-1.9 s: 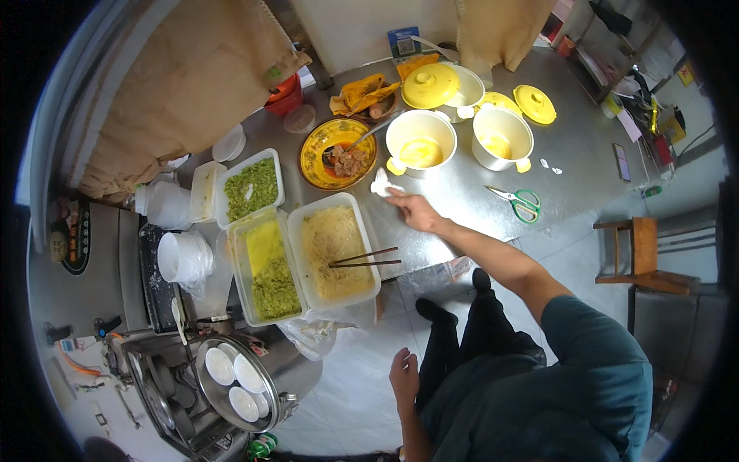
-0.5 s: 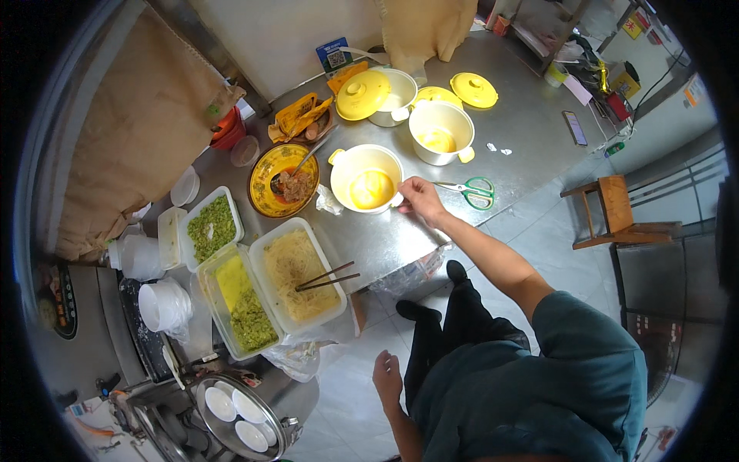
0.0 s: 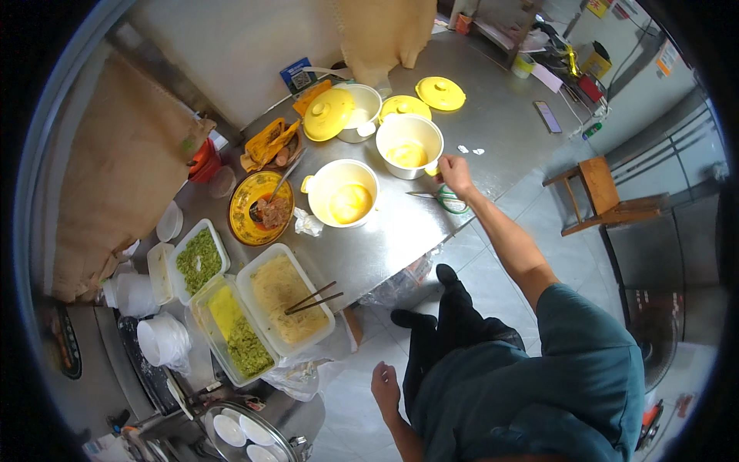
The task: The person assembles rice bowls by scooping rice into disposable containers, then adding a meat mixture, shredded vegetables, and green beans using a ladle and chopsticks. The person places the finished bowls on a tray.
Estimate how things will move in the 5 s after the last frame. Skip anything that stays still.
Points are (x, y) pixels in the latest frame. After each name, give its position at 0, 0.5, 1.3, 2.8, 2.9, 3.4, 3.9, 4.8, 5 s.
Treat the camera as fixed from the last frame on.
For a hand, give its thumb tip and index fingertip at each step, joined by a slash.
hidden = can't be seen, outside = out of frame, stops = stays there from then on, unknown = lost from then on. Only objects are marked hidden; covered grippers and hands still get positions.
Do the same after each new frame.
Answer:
white pot with yellow handles: (409, 144) (405, 152) (408, 161) (340, 116) (396, 117) (423, 144) stops
green-handled scissors: (443, 198) (443, 198) (443, 198) (443, 198) (443, 198) (443, 197) (420, 198) (290, 196) (286, 200)
left hand: (391, 366)/(383, 362) (393, 360)/(385, 356) (397, 356)/(388, 351) (394, 379)/(386, 374) (394, 373)/(386, 368) (371, 329)/(371, 324) (353, 307)/(358, 304) stops
right hand: (439, 158)/(434, 168) (430, 166)/(425, 171) (430, 174)/(425, 184) (369, 135)/(362, 145) (425, 138)/(415, 146) (462, 184)/(461, 176) (450, 204)/(430, 184) (297, 192)/(301, 179) (291, 195)/(295, 187)

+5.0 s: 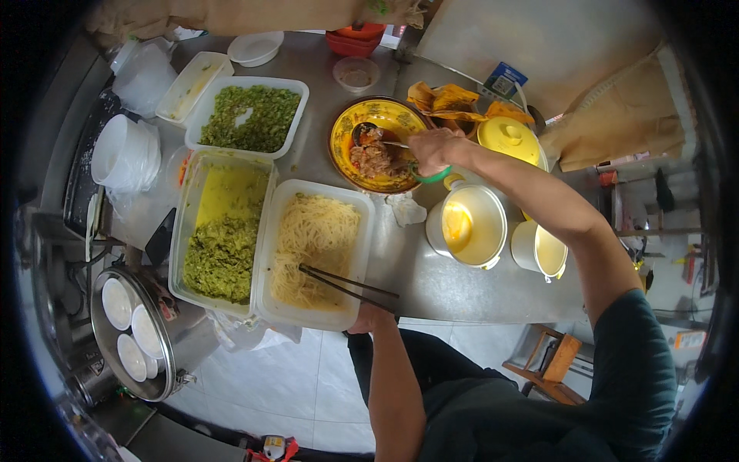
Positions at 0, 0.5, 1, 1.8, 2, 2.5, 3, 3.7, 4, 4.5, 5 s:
green-handled scissors: (425, 171) (406, 164) (406, 166) (410, 159) (402, 139) (384, 140) (415, 166) (416, 166) (411, 163) (424, 164) (402, 158)
right hand: (428, 170)/(434, 165) (413, 169)/(416, 162) (418, 169)/(419, 164) (420, 159)/(416, 150) (418, 140)/(414, 130) (398, 135)/(398, 137) (423, 160)/(425, 158) (430, 165)/(431, 158) (425, 157)/(421, 153) (441, 158)/(437, 154) (406, 146)/(401, 143)

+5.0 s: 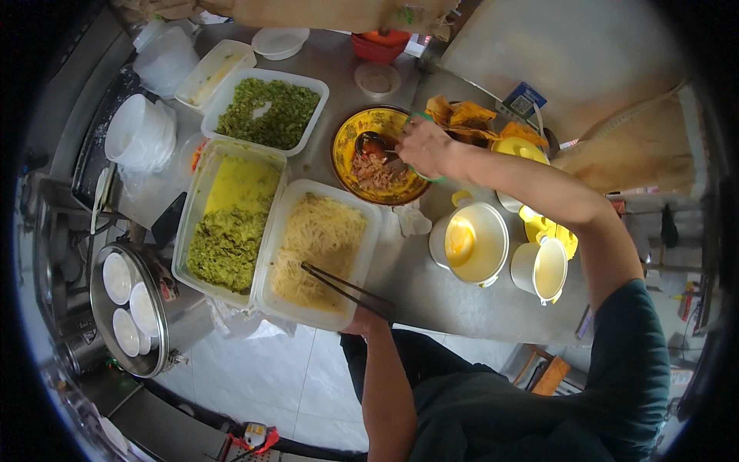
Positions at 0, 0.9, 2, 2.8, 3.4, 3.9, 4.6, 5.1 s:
green-handled scissors: (413, 169) (432, 170) (420, 169) (423, 164) (415, 163) (409, 168) (404, 150) (426, 166)
right hand: (418, 157)/(414, 153) (445, 170)/(442, 161) (430, 161)/(428, 161) (437, 166)/(438, 157) (425, 154)/(422, 153) (419, 165)/(417, 161) (415, 145)/(416, 146) (434, 160)/(433, 158)

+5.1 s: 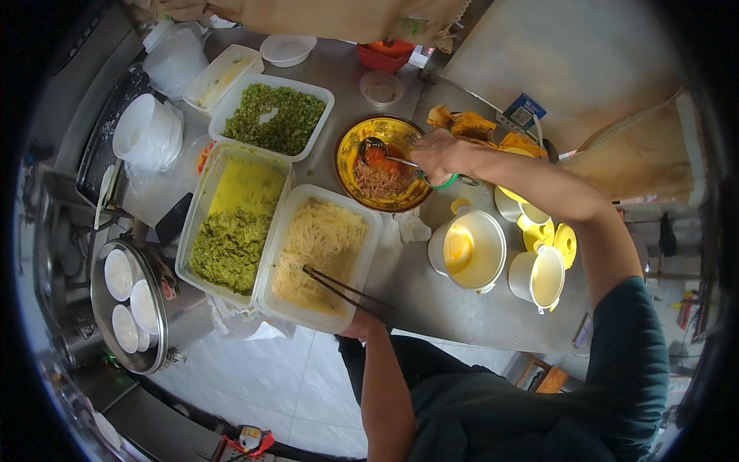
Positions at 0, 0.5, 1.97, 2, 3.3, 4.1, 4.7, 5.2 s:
green-handled scissors: (427, 174) (416, 166) (409, 182) (410, 183) (426, 280) stops
metal ladle: (410, 163) (410, 163) (410, 163) (410, 163) (437, 175) (433, 194) (344, 101) (285, 106)
right hand: (435, 168)/(433, 166) (428, 164)/(427, 159) (414, 180)/(417, 176) (413, 180)/(416, 176) (466, 189)/(470, 180) (446, 227)/(432, 211) (381, 89)/(369, 93) (299, 103)/(300, 107)

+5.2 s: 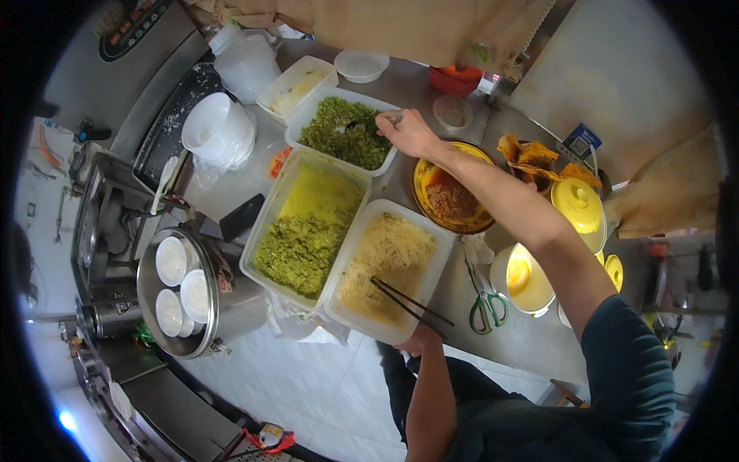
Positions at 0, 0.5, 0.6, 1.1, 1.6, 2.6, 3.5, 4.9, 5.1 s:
metal ladle: (369, 122) (392, 119) (393, 124) (481, 160) (445, 131) (399, 120) (481, 218) (481, 202) (487, 213)
right hand: (380, 121)/(378, 125) (414, 108)/(405, 114) (416, 109)/(406, 115) (514, 168)/(499, 162) (473, 135)/(457, 133) (429, 110)/(416, 115) (498, 260)/(491, 239) (491, 220)/(489, 206) (500, 231)/(494, 213)

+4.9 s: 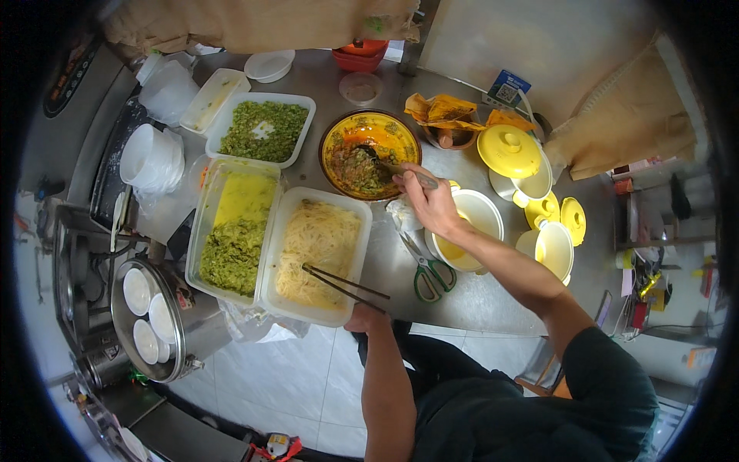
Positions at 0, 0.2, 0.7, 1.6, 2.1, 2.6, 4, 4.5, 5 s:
metal ladle: (393, 167) (397, 177) (403, 185) (412, 168) (409, 151) (392, 143) (400, 170) (387, 187) (379, 188)
left hand: (352, 297)/(357, 299) (351, 297)/(356, 298) (355, 296)/(356, 299) (356, 298)/(360, 302) (350, 302)/(356, 302) (351, 299)/(355, 300) (348, 300)/(354, 301) (347, 295)/(349, 297) (390, 294)/(386, 296)
right hand: (405, 184)/(402, 170) (415, 192)/(403, 174) (446, 218)/(430, 210) (451, 201)/(434, 188) (428, 187)/(422, 170) (416, 174)/(410, 155) (432, 221)/(417, 199) (415, 235)/(399, 215) (359, 360)/(357, 364)

